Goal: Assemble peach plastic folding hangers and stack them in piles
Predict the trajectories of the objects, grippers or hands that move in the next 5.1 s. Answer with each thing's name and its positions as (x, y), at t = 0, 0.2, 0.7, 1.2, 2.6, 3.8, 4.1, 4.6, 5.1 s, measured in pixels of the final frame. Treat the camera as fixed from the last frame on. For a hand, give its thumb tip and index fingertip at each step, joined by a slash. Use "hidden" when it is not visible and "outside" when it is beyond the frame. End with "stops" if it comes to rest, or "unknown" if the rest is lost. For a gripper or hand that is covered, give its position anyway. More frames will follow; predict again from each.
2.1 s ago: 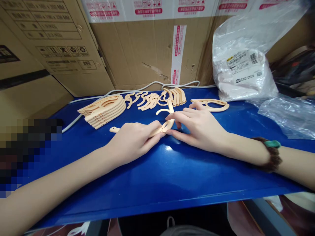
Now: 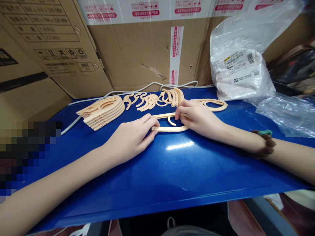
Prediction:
small curved peach hanger arm: (147, 103) (147, 103) (147, 103) (147, 103) hidden (161, 91) (157, 111) (159, 126) (156, 117)
small curved peach hanger arm: (150, 103) (150, 103) (150, 103) (150, 103) hidden (163, 92) (159, 113) (161, 124) (158, 114)
left hand: (158, 130)/(157, 131) (157, 131)/(159, 131) (157, 131)/(158, 131) (157, 131)/(158, 131) (155, 131)/(157, 131) (158, 131)/(158, 128) (150, 117)/(147, 120) (164, 136)/(156, 125) (155, 122)/(144, 132)

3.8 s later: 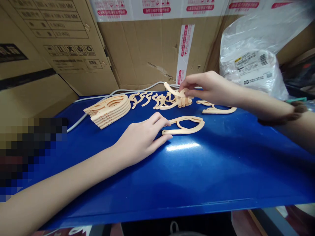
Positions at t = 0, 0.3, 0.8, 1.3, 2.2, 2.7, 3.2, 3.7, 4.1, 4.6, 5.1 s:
peach folding hanger frame with hook: (184, 125) (184, 127) (184, 127) (184, 127) (192, 109) (220, 111) (221, 118) (223, 117) (197, 114) (190, 112) (193, 108)
small curved peach hanger arm: (173, 91) (171, 112) (172, 128) (169, 118) (162, 106) (165, 124) (163, 129) (173, 135) (172, 132) (162, 131) (163, 130)
small curved peach hanger arm: (175, 92) (173, 114) (174, 126) (172, 116) (165, 104) (167, 120) (166, 126) (173, 125) (173, 125) (166, 127) (169, 127)
left hand: (168, 133)/(168, 129) (163, 118)/(158, 121) (175, 138)/(166, 126) (166, 123)/(153, 133) (154, 112)/(149, 125) (163, 126)/(155, 127) (161, 128)/(157, 124) (177, 138)/(175, 131) (174, 137)/(168, 134) (166, 125)/(164, 121) (167, 131)/(166, 126)
right hand: (183, 93)/(179, 94) (182, 116)/(178, 117) (177, 129)/(172, 128) (183, 111)/(181, 113) (179, 126)/(181, 125) (183, 117)/(182, 115) (180, 127)/(178, 124) (180, 134)/(183, 135) (179, 133)/(181, 132) (179, 127)/(182, 127) (180, 123)/(183, 125)

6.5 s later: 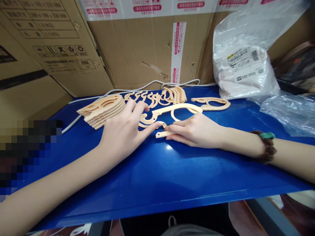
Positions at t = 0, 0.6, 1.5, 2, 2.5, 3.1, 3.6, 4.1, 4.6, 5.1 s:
peach folding hanger frame with hook: (179, 115) (179, 116) (181, 109) (180, 110) (182, 108) (181, 108) (182, 107) (182, 107) (182, 107) (180, 111)
small curved peach hanger arm: (147, 121) (151, 125) (151, 118) (156, 122) (158, 124) (155, 129) (157, 129) (155, 127) (155, 129) (151, 128)
left hand: (156, 121)/(147, 114) (156, 123)/(161, 113) (157, 119)/(151, 125) (159, 125)/(158, 129) (157, 126)/(152, 134) (161, 135)/(150, 136) (158, 133)/(150, 134) (159, 131)/(148, 136) (160, 134)/(150, 138) (157, 135)/(150, 134)
right hand: (168, 137)/(169, 132) (168, 140)/(168, 135) (170, 131)/(170, 127) (170, 133)/(169, 129) (169, 132)/(171, 127) (171, 132)/(169, 128) (171, 132)/(169, 127) (171, 130)/(169, 126) (171, 132)/(168, 127) (171, 134)/(170, 130)

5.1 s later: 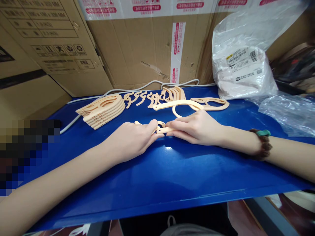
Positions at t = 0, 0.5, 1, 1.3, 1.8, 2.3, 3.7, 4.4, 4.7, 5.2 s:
peach folding hanger frame with hook: (180, 111) (178, 115) (177, 115) (177, 113) (178, 111) (177, 113) (167, 107) (177, 120) (179, 124) (180, 122)
small curved peach hanger arm: (150, 128) (150, 128) (157, 131) (157, 132) (153, 134) (153, 136) (150, 119) (154, 139) (142, 133) (162, 126)
left hand: (156, 134)/(150, 134) (160, 134)/(150, 135) (158, 135)/(150, 136) (158, 135)/(150, 137) (157, 134)/(150, 137) (160, 136)/(152, 137) (152, 122)/(146, 120) (156, 140)/(156, 141) (152, 148)/(152, 153) (154, 137)/(164, 139)
right hand: (170, 133)/(169, 129) (170, 135)/(171, 133) (169, 136)/(171, 133) (169, 135)/(172, 132) (169, 134)/(171, 131) (169, 135)/(170, 131) (173, 111)/(174, 110) (173, 112)/(172, 115) (172, 112)/(171, 115) (176, 110)/(171, 110)

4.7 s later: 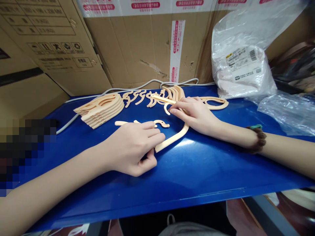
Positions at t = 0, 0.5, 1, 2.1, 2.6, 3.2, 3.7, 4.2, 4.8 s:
peach folding hanger frame with hook: (178, 123) (179, 121) (177, 126) (180, 124) (177, 128) (176, 135) (175, 144) (175, 142) (174, 140)
small curved peach hanger arm: (140, 132) (161, 125) (158, 144) (159, 142) (158, 141) (163, 139) hidden hidden hidden
small curved peach hanger arm: (157, 122) (157, 122) (157, 122) (157, 122) (157, 122) (157, 122) (157, 122) (152, 125) (155, 123)
left hand: (151, 147)/(151, 152) (153, 136)/(163, 138) (158, 132)/(169, 120) (169, 151)/(163, 141) (166, 145)/(161, 140) (164, 142)/(165, 138) (163, 155)/(167, 152) (158, 152)/(165, 151) (155, 150)/(160, 150)
right hand: (171, 111)/(171, 114) (175, 109)/(170, 109) (174, 112)/(170, 111) (174, 113)/(171, 110) (171, 115)/(172, 120) (169, 129)/(171, 132) (170, 137)/(169, 137) (167, 127)/(166, 126) (168, 124)/(167, 126)

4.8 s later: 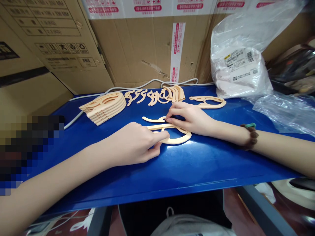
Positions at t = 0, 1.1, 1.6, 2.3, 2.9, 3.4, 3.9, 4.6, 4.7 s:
peach folding hanger frame with hook: (173, 134) (162, 138) (152, 133) (150, 128) (155, 129) (154, 129) (155, 124) (159, 122) (159, 122)
small curved peach hanger arm: hidden (154, 125) (160, 122) (158, 114) (161, 111) (160, 111) (159, 110) (163, 109) (163, 109)
small curved peach hanger arm: (157, 120) (166, 101) (189, 114) (176, 122) (178, 112) (176, 113) (172, 110) (179, 122) (182, 121)
left hand: (156, 143)/(161, 143) (159, 131)/(151, 127) (155, 125)/(155, 124) (149, 116)/(150, 117) (167, 140)/(165, 132) (167, 140)/(161, 137) (166, 131)/(160, 135) (168, 129)/(160, 134) (168, 129)/(160, 133)
right hand: (168, 120)/(167, 122) (176, 98)/(181, 104) (179, 94)/(181, 108) (171, 116)/(172, 121) (171, 116)/(179, 119) (172, 119)/(175, 120) (174, 111)/(176, 119) (179, 124)/(184, 130) (177, 126)/(182, 131)

